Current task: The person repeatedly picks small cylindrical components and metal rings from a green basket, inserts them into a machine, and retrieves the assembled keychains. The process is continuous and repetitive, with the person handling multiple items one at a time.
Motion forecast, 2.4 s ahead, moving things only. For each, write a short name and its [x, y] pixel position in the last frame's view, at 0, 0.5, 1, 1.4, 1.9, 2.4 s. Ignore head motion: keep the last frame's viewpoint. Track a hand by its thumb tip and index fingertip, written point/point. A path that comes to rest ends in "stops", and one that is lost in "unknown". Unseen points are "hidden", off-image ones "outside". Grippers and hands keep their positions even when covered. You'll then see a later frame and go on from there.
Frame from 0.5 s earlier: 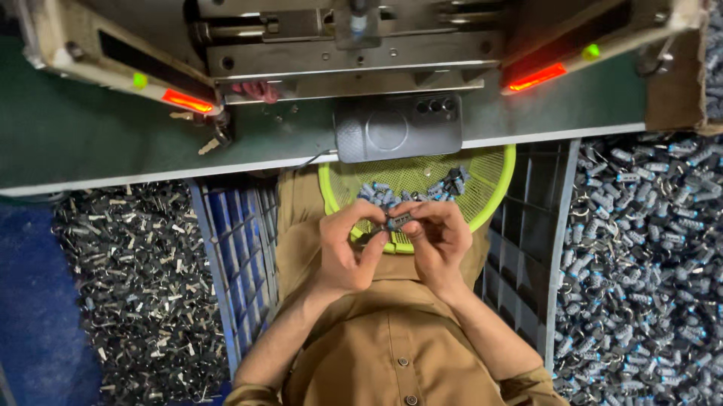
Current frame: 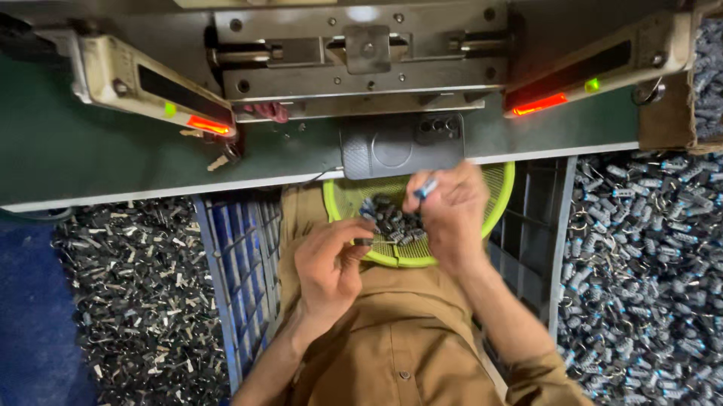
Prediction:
grey and blue cylindrical component: [426, 189] [375, 43] [368, 47] [368, 47] hidden hidden
grey and blue cylindrical component: hidden hidden hidden [389, 210] [376, 229] [406, 73]
left hand: [361, 243]/[364, 237] [324, 252]/[349, 255] [344, 245]/[353, 241] [374, 230]/[370, 220] [355, 241]/[352, 229] [383, 245]/[379, 234]
right hand: [424, 188]/[445, 177] [381, 42]/[386, 39] [383, 233]/[373, 202] [387, 231]/[400, 202] [373, 231]/[398, 223] [406, 91]/[419, 79]

